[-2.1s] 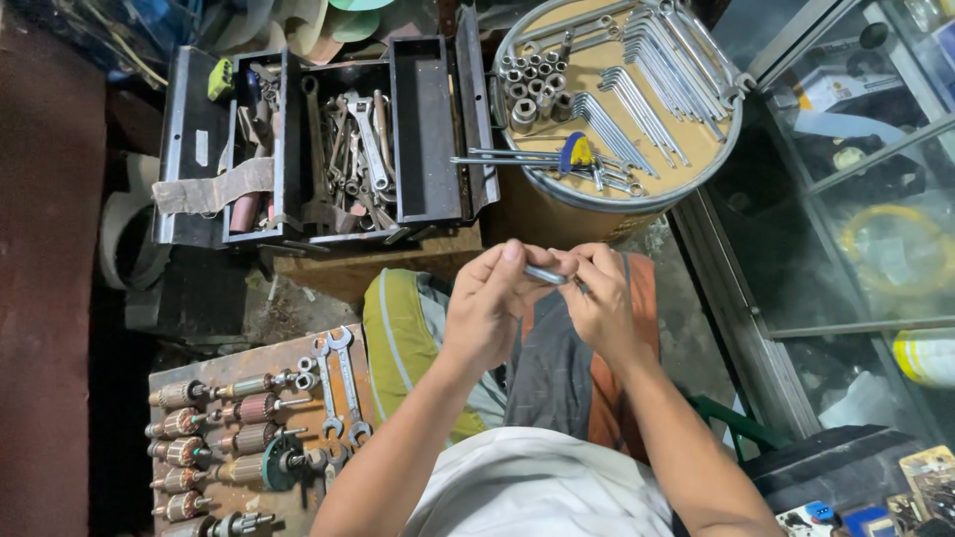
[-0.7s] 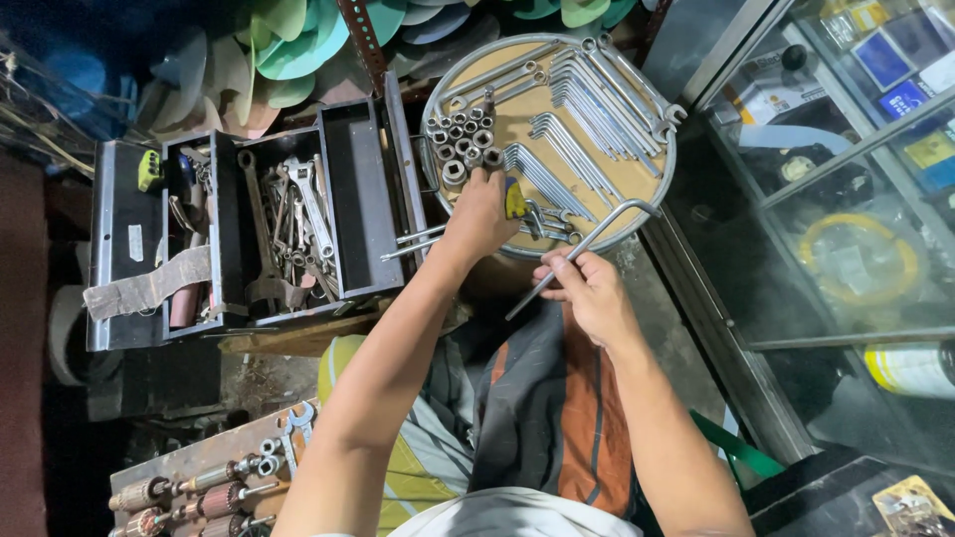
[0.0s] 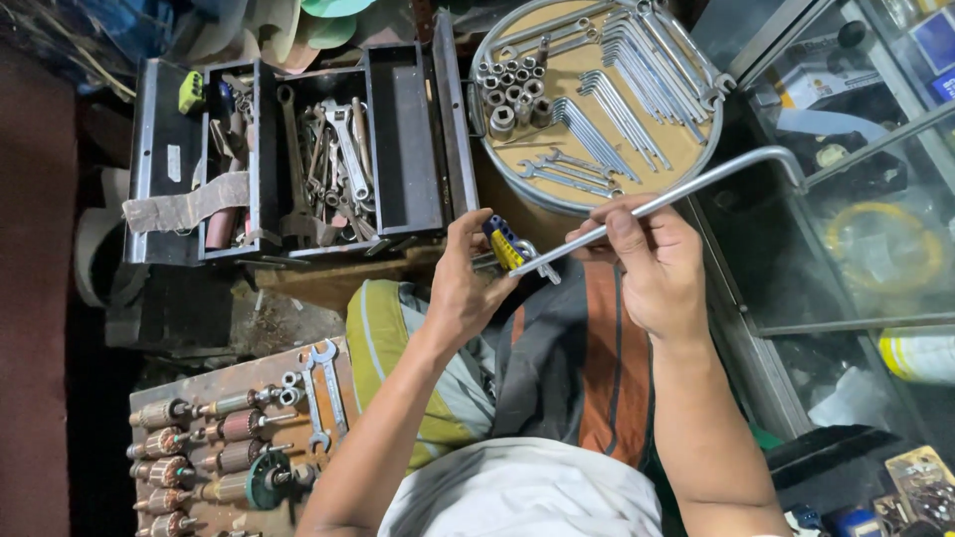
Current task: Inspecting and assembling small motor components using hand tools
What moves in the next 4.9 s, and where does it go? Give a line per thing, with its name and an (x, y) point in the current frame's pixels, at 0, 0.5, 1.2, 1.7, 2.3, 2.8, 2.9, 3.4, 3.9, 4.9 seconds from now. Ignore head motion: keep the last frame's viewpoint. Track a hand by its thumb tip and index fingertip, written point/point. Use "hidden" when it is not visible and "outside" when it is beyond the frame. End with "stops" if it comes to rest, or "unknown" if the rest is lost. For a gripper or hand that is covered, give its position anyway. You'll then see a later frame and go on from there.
yellow and blue hex key holder: (504, 245) (485, 293) (484, 294) (478, 293) (474, 290) (471, 290) (469, 288) (458, 282) (452, 285) (445, 294)
large long silver hex key: (657, 204) (623, 235) (612, 249) (611, 259) (634, 262) (538, 235) (540, 232) (538, 257) (543, 254) (552, 247)
medium long silver hex key: (528, 255) (509, 300) (508, 299) (503, 298) (498, 294) (496, 286) (493, 283) (484, 275) (485, 284) (484, 298)
slimmer long silver hex key: (519, 254) (499, 295) (498, 296) (494, 296) (488, 292) (486, 286) (487, 282) (475, 275) (456, 278) (443, 300)
left hand: (520, 271)/(485, 206) (501, 312)/(467, 253) (501, 312)/(463, 258) (503, 313)/(458, 258) (497, 308)/(452, 254) (500, 312)/(451, 253) (502, 312)/(449, 251) (491, 303)/(435, 247) (483, 305)/(424, 247) (473, 307)/(418, 261)
right hand: (619, 211)/(599, 213) (566, 244)/(555, 247) (546, 262)/(554, 257) (549, 262)/(551, 260) (583, 252)/(570, 253) (504, 315)/(508, 276) (505, 304)/(506, 271) (509, 300)/(510, 277) (513, 306)/(512, 269) (516, 311)/(526, 293)

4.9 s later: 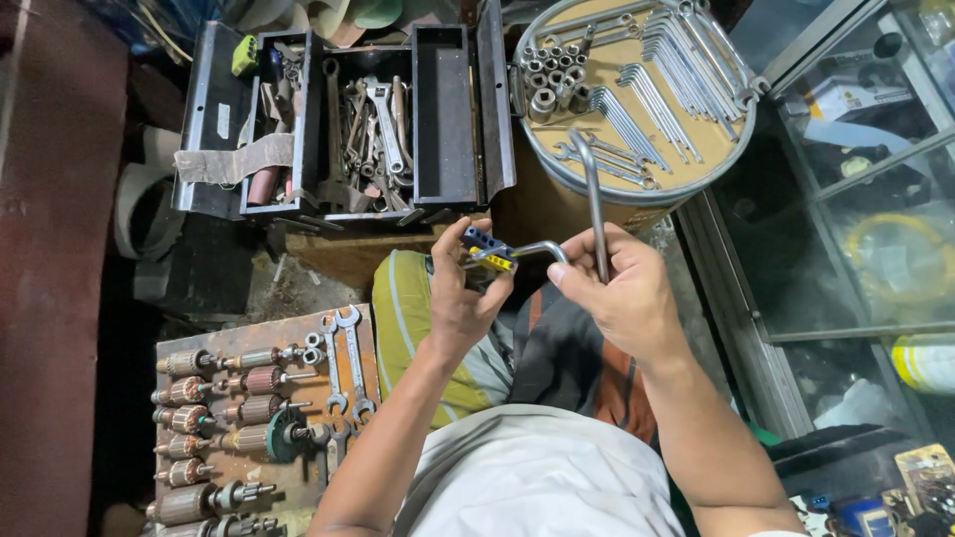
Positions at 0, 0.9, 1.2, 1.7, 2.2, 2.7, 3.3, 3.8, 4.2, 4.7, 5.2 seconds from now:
yellow and blue hex key holder: (488, 249) (490, 247) (494, 250) (538, 277) (540, 259) (523, 251) (513, 239) (521, 236) (524, 235) (520, 250) (516, 250)
large long silver hex key: (595, 209) (751, 196) (796, 208) (663, 177) (673, 175) (690, 180) (545, 242) (552, 224) (552, 218) (660, 207) (628, 227)
medium long silver hex key: (528, 251) (598, 221) (621, 222) (561, 213) (505, 211) (481, 231) (477, 219) (473, 208) (475, 207) (481, 221) (476, 213)
slimmer long silver hex key: (485, 255) (487, 247) (491, 250) (520, 266) (527, 255) (518, 247) (508, 236) (521, 221) (525, 215) (520, 246) (513, 244)
left hand: (508, 269)/(462, 219) (508, 275)/(477, 216) (507, 277)/(483, 219) (562, 316)/(544, 236) (549, 285)/(538, 215) (536, 277)/(505, 220) (540, 264)/(501, 210) (553, 255)/(502, 215) (558, 253)/(500, 213) (535, 271)/(501, 224) (530, 274)/(499, 221)
right hand: (556, 268)/(565, 254) (676, 215)/(679, 197) (732, 205)/(737, 191) (609, 186)/(606, 183) (648, 185)/(624, 159) (684, 184)/(654, 173) (536, 247)/(530, 217) (567, 211)/(531, 205) (565, 209)/(542, 204) (792, 171)/(724, 157) (561, 269)/(567, 222)

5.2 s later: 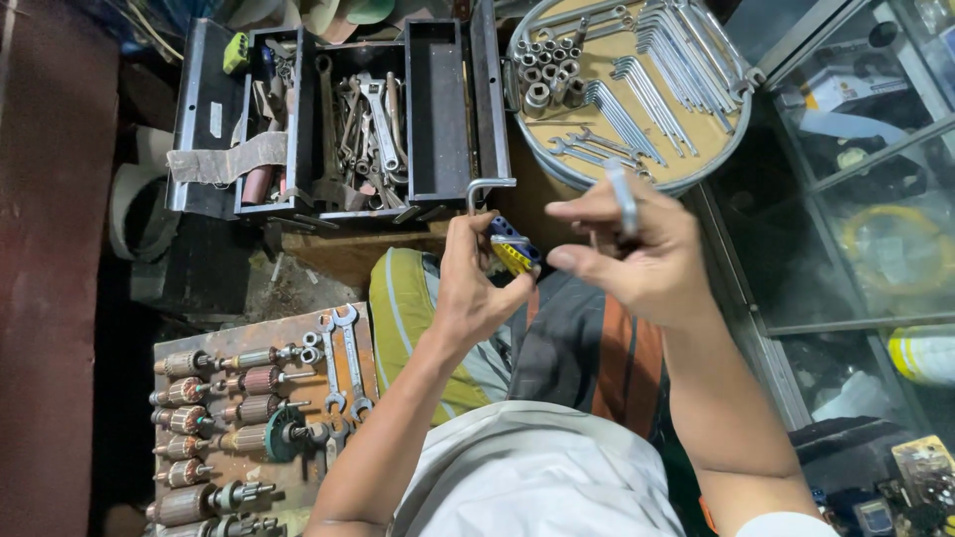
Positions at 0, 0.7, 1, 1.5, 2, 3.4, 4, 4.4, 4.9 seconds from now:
yellow and blue hex key holder: (513, 248) (532, 251) (526, 257) (510, 252) (511, 259) (516, 277) stops
large long silver hex key: (624, 224) (584, 223) (630, 222) (672, 218) (650, 224) (668, 227) (670, 230) (674, 227) (650, 224)
medium long silver hex key: (473, 210) (497, 202) (498, 217) (484, 242) (484, 259) (491, 276) (484, 267) stops
slimmer long silver hex key: (510, 242) (538, 230) (576, 238) (592, 227) (577, 231) (624, 220) (622, 231) (627, 223) (584, 232)
left hand: (527, 271)/(497, 219) (564, 287)/(521, 202) (548, 283)/(525, 209) (532, 284)/(514, 218) (534, 291)/(514, 225) (537, 312)/(522, 242) (534, 301)/(510, 230) (537, 299)/(514, 231) (543, 295)/(509, 226)
right hand: (557, 266)/(563, 218) (549, 236)/(547, 224) (607, 209)/(607, 203) (660, 189)/(677, 181) (615, 210)/(627, 194) (685, 184)/(676, 182) (679, 203)/(669, 200) (691, 192)/(681, 190) (615, 203)/(602, 203)

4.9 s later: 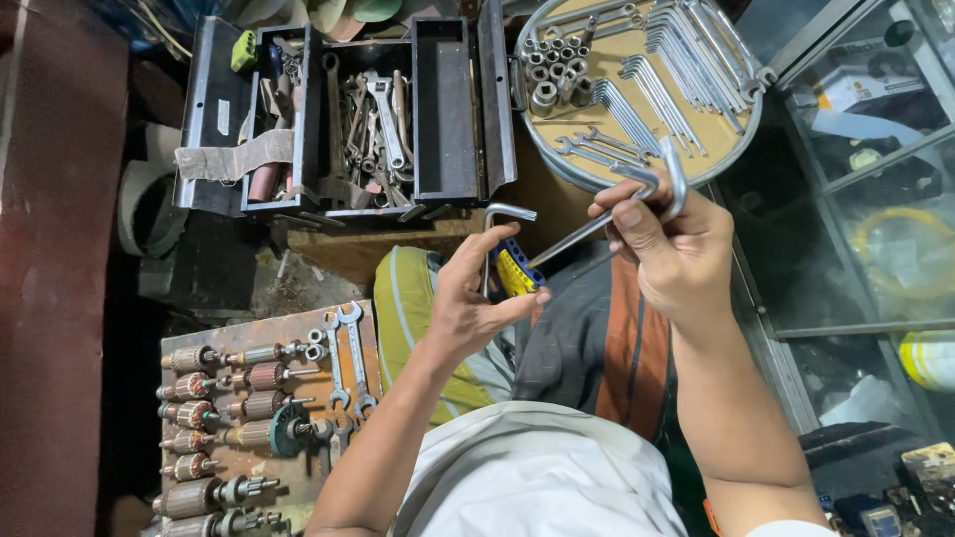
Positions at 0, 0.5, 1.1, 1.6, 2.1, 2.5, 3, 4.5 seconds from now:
yellow and blue hex key holder: (516, 268) (524, 268) (534, 273) (514, 253) (513, 256) (523, 265) (531, 261) (547, 282)
large long silver hex key: (657, 221) (600, 246) (611, 252) (624, 226) (728, 242) (682, 239) (581, 250) (591, 221)
medium long silver hex key: (486, 264) (493, 257) (502, 268) (518, 286) (481, 251) (489, 256) (493, 252) (512, 265)
slimmer long silver hex key: (589, 228) (552, 248) (535, 253) (501, 308) (504, 256) (520, 263) (524, 255) (543, 276)
left hand: (547, 292)/(514, 222) (563, 296)/(525, 227) (564, 304)/(530, 231) (525, 289)/(522, 211) (538, 290)/(506, 217) (551, 292)/(524, 225) (559, 277)/(518, 209) (568, 306)/(540, 234)
right hand: (621, 199)/(608, 199) (544, 248)/(543, 232) (546, 251)/(551, 243) (613, 203)/(577, 225) (950, 215)/(848, 216) (849, 179)/(723, 205) (620, 207)/(564, 208) (528, 235)/(526, 218)

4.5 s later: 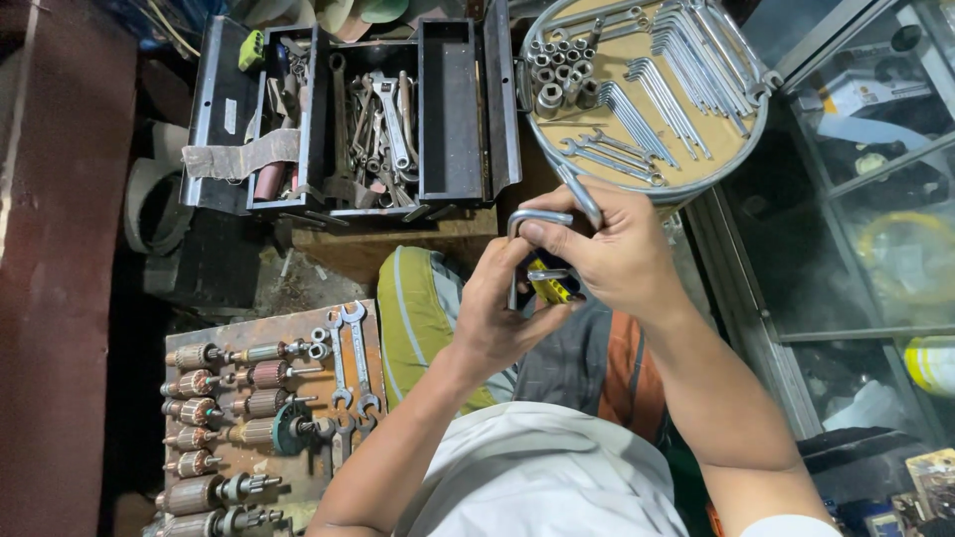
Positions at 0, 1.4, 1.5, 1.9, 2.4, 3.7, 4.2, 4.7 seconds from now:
yellow and blue hex key holder: (549, 282) (511, 257) (508, 255) (479, 242) (477, 241) (510, 258) (507, 261) (515, 269)
large long silver hex key: (594, 221) (695, 198) (680, 210) (567, 257) (564, 270) (577, 254) (694, 243) (710, 251)
medium long silver hex key: (513, 264) (620, 197) (590, 206) (510, 237) (501, 243) (501, 288) (497, 300) (505, 300)
slimmer long silver hex key: (545, 276) (501, 264) (498, 264) (476, 242) (468, 252) (494, 292) (494, 284) (505, 285)
left hand: (570, 306)/(542, 233) (539, 277)/(493, 222) (539, 275)/(492, 223) (525, 260)/(458, 208) (518, 258)/(448, 208) (523, 269)/(507, 223) (521, 301)/(496, 230) (528, 306)/(502, 237)
right hand: (530, 234)/(529, 217) (734, 147)/(730, 134) (670, 166)/(680, 152) (522, 240)/(520, 221) (533, 254)/(511, 233) (532, 243)/(526, 225) (894, 215)/(781, 205) (936, 212)/(840, 214)

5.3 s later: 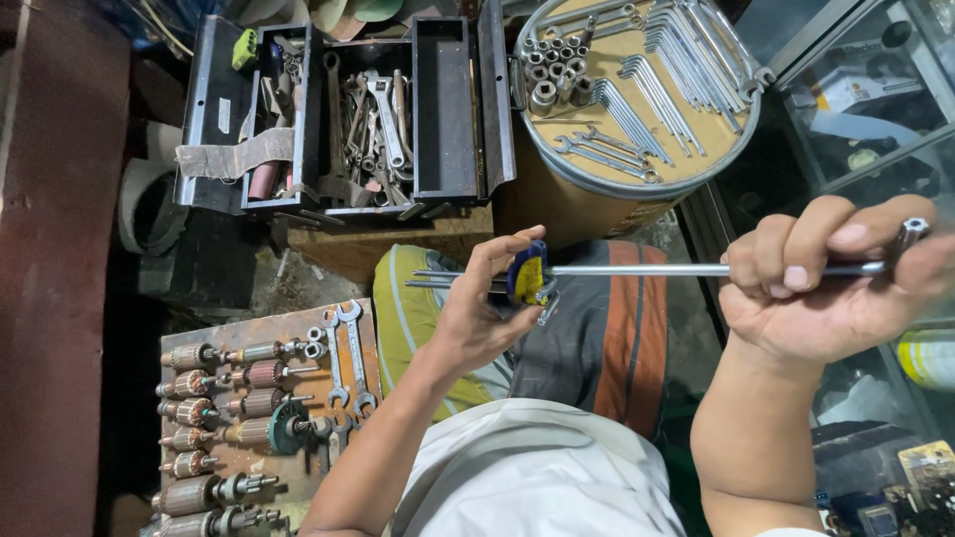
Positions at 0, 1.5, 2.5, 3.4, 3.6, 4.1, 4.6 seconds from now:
yellow and blue hex key holder: (528, 276) (482, 237) (499, 212) (548, 172) (560, 160) (566, 138) (556, 136)
large long silver hex key: (724, 270) (663, 204) (671, 76) (656, 76) stops
medium long silver hex key: (477, 288) (514, 295) (525, 259) (576, 212) (592, 199) (612, 175) (602, 176)
slimmer long silver hex key: (480, 277) (500, 291) (515, 256) (565, 211) (582, 198) (602, 176) (592, 176)
left hand: (540, 316)/(528, 246) (523, 236)/(469, 215) (525, 203)/(486, 196) (549, 165)/(538, 157) (560, 153)/(549, 146) (565, 119)/(545, 127) (569, 142)/(537, 124)
right hand: (945, 244)/(852, 247) (640, 205)/(635, 228) (669, 119)/(673, 110) (662, 107)/(656, 100) (655, 109)/(652, 100) (625, 138)/(625, 135) (639, 120)/(638, 120)

